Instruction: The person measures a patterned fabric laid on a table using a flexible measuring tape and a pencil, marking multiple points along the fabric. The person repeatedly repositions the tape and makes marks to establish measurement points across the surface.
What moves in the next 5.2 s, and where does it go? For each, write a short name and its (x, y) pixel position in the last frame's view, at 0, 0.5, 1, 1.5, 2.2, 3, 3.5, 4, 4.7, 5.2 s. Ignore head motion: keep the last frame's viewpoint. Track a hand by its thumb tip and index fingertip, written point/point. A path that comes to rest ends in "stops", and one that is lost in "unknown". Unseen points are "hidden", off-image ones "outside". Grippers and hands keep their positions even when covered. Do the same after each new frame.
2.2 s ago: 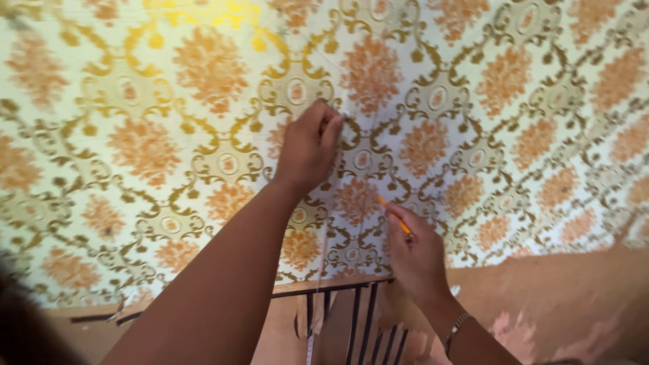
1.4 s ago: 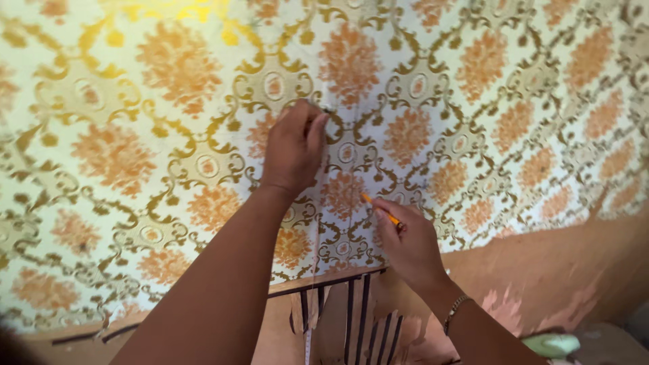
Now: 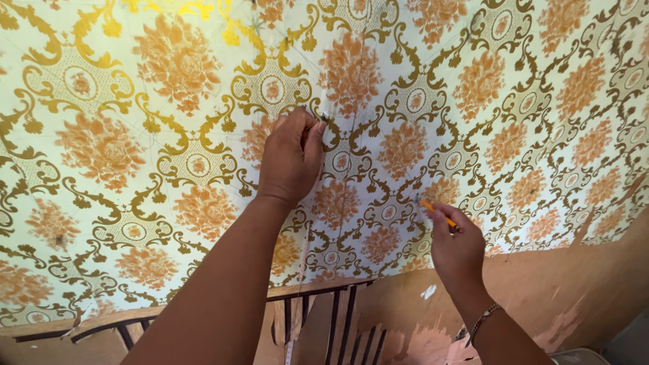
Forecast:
orange pencil: (441, 215) (461, 200) (463, 153) (470, 151) (404, 167) (290, 139) (287, 141) (304, 147) (298, 218) (302, 208)
pale pink measuring tape: (301, 279) (305, 272) (303, 280) (302, 281) (290, 284) (236, 283) stops
left hand: (322, 124)/(312, 134) (321, 125)/(312, 135) (322, 124)/(312, 135) (321, 124)/(312, 135) (289, 123)/(280, 129) (231, 131)/(222, 133) unknown
right hand: (436, 212)/(433, 205) (454, 196)/(448, 190) (461, 150)/(456, 141) (467, 148)/(461, 141) (402, 165)/(396, 154) (282, 145)/(276, 128) (285, 141)/(277, 125) (299, 148)/(289, 142) (293, 221)/(286, 211) (298, 213)/(290, 201)

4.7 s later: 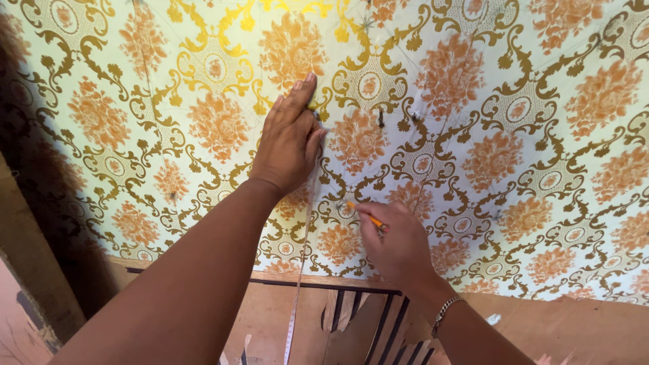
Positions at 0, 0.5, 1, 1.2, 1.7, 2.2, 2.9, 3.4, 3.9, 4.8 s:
orange pencil: (368, 216) (374, 207) (428, 108) (427, 25) (414, 7) (514, 3) (521, 10) (549, 47) (600, 55) (615, 55)
pale pink measuring tape: (302, 264) (304, 260) (313, 256) (330, 255) (374, 250) (355, 266) (344, 250) (363, 238) (367, 243) (374, 250)
left hand: (326, 131)/(316, 129) (325, 128)/(317, 127) (341, 124)/(333, 125) (389, 155)/(382, 158) (398, 151)/(383, 157) (392, 144)/(373, 155) (377, 141)/(365, 148) (374, 140)/(365, 147) (368, 139)/(359, 147) (360, 136)/(353, 139)
right hand: (363, 218)/(358, 207) (370, 211)/(363, 198) (422, 109)/(413, 94) (418, 29)/(415, 4) (413, 4)/outside outside (519, 2)/outside (539, 37)/(533, 28) (595, 52)/(590, 44) (616, 50)/(608, 35)

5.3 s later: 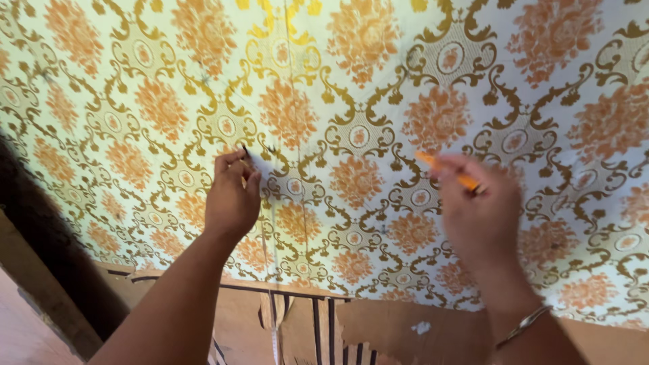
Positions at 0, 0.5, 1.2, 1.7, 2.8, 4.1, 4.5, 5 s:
orange pencil: (450, 172) (421, 192) (430, 190) (433, 184) (414, 249) (412, 241) (411, 236) (346, 187)
right hand: (447, 167)/(437, 155) (415, 194)/(413, 178) (425, 190)/(423, 174) (425, 186)/(424, 173) (410, 252)/(406, 239) (405, 242)/(403, 230) (404, 234)/(403, 223) (340, 190)/(341, 178)

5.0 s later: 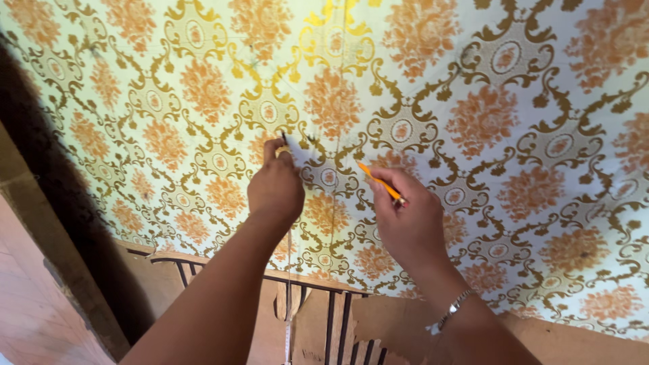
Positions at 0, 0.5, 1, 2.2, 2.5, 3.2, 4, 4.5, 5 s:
orange pencil: (381, 182) (368, 165) (384, 173) (362, 222) (362, 220) (454, 189) (447, 177) (452, 177) (454, 176)
right hand: (376, 185)/(377, 173) (364, 165)/(361, 153) (375, 176)/(370, 168) (358, 225)/(356, 212) (356, 222)/(356, 214) (445, 190)/(443, 182) (443, 178)/(443, 166) stops

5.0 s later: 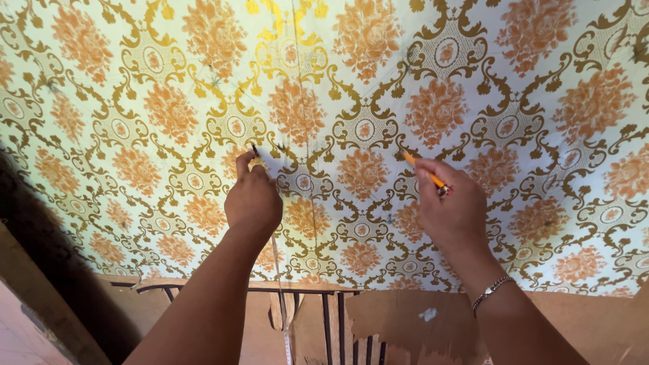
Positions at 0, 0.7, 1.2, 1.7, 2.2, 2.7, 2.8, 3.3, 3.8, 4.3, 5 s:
orange pencil: (427, 172) (430, 175) (447, 81) (450, 77) (445, 73) (447, 71) (445, 72) (449, 74) (456, 72) (452, 70) (447, 71)
pale pink measuring tape: (280, 292) (277, 295) (273, 285) stops
right hand: (420, 173)/(418, 163) (424, 170)/(420, 163) (441, 79)/(436, 69) (442, 74)/(440, 63) (436, 71)/(434, 63) (436, 67)/(437, 61) (435, 70)/(435, 61) (438, 66)/(435, 58) (439, 71)/(435, 62) (438, 69)/(434, 59) (434, 69)/(431, 58)

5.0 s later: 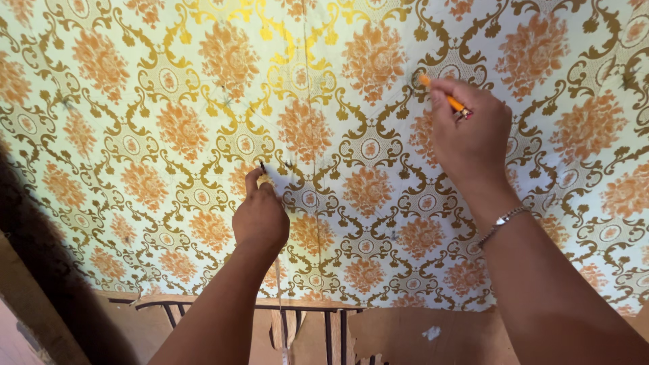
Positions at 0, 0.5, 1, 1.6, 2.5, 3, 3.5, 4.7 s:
orange pencil: (446, 96) (443, 211) (428, 197) (441, 256) (433, 296) (494, 293) (568, 219) (632, 51)
pale pink measuring tape: (279, 301) (288, 300) (286, 302) (289, 290) (389, 254) (404, 229) (439, 141) (458, 56)
left hand: (279, 200)/(272, 198) (283, 200)/(277, 197) (282, 201)/(276, 199) (290, 199)/(283, 201) (366, 227)/(367, 237) (332, 188)/(337, 197) (302, 71)/(302, 76) (315, 59)/(307, 66)
right hand: (434, 94)/(430, 84) (436, 208)/(432, 196) (421, 198)/(419, 185) (445, 237)/(429, 256) (407, 262)/(398, 275) (456, 258)/(449, 266) (522, 179)/(516, 185) (582, 51)/(586, 67)

